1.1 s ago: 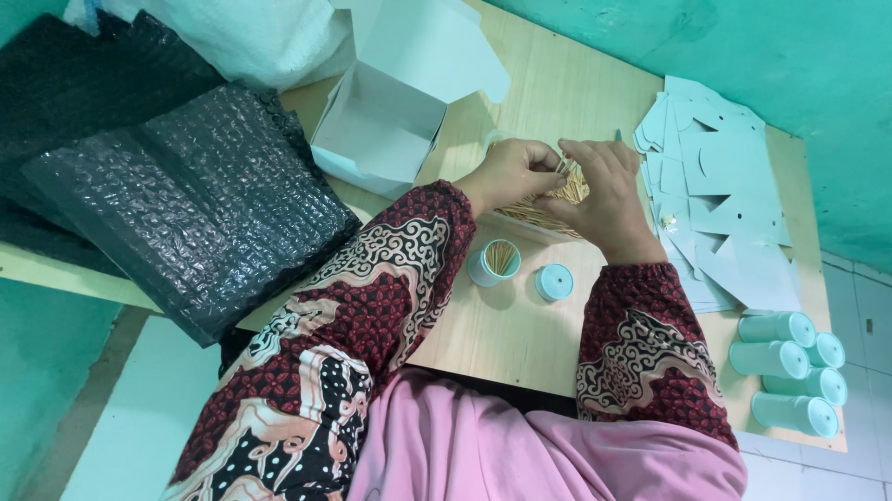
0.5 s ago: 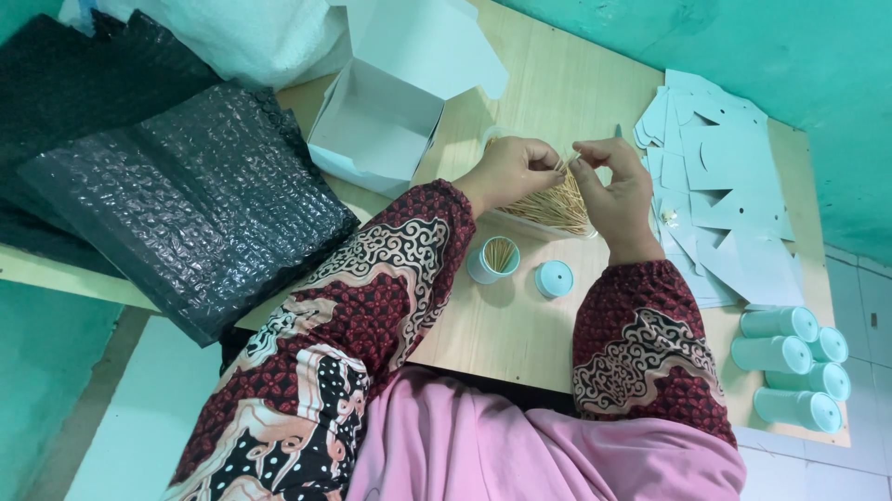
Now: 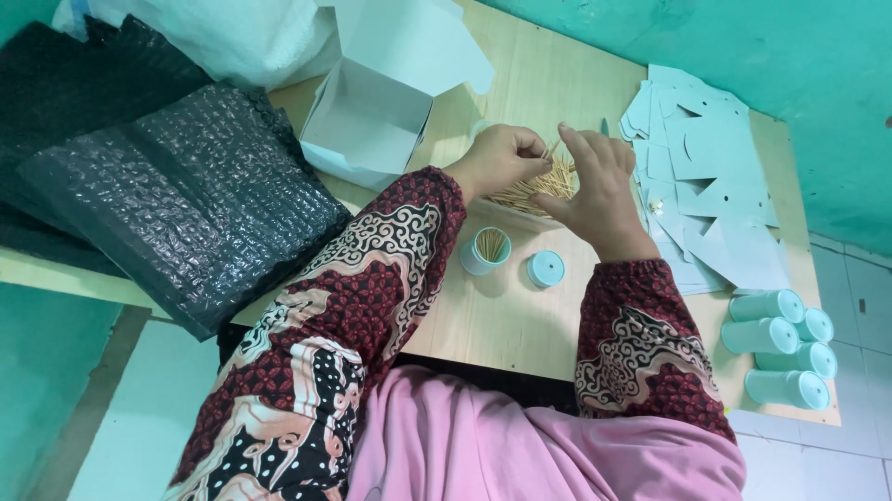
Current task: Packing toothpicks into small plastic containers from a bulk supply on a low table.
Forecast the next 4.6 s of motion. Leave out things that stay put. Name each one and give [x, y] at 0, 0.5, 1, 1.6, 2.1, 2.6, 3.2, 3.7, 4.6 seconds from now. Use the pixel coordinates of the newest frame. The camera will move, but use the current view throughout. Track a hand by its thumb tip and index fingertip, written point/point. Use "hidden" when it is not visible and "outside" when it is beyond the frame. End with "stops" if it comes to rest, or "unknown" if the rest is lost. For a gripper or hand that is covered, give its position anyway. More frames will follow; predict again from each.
small bunch of toothpicks: [549, 153] [546, 158] [551, 177] [498, 247] [488, 248] hidden hidden hidden hidden
left hand: [546, 164]/[547, 163] [545, 170]/[548, 167] [554, 190]/[554, 181] [478, 243]/[492, 243] [462, 242]/[481, 242] [464, 246]/[484, 241] [487, 252]/[488, 238] [527, 184]/[527, 186] [505, 174]/[510, 192]
right hand: [533, 191]/[564, 124] [529, 182]/[564, 130] [560, 169]/[558, 165] [506, 238]/[504, 237] [492, 242]/[490, 237] [503, 243]/[492, 234] [511, 242]/[510, 235] [555, 187]/[554, 185] [548, 187]/[540, 193]

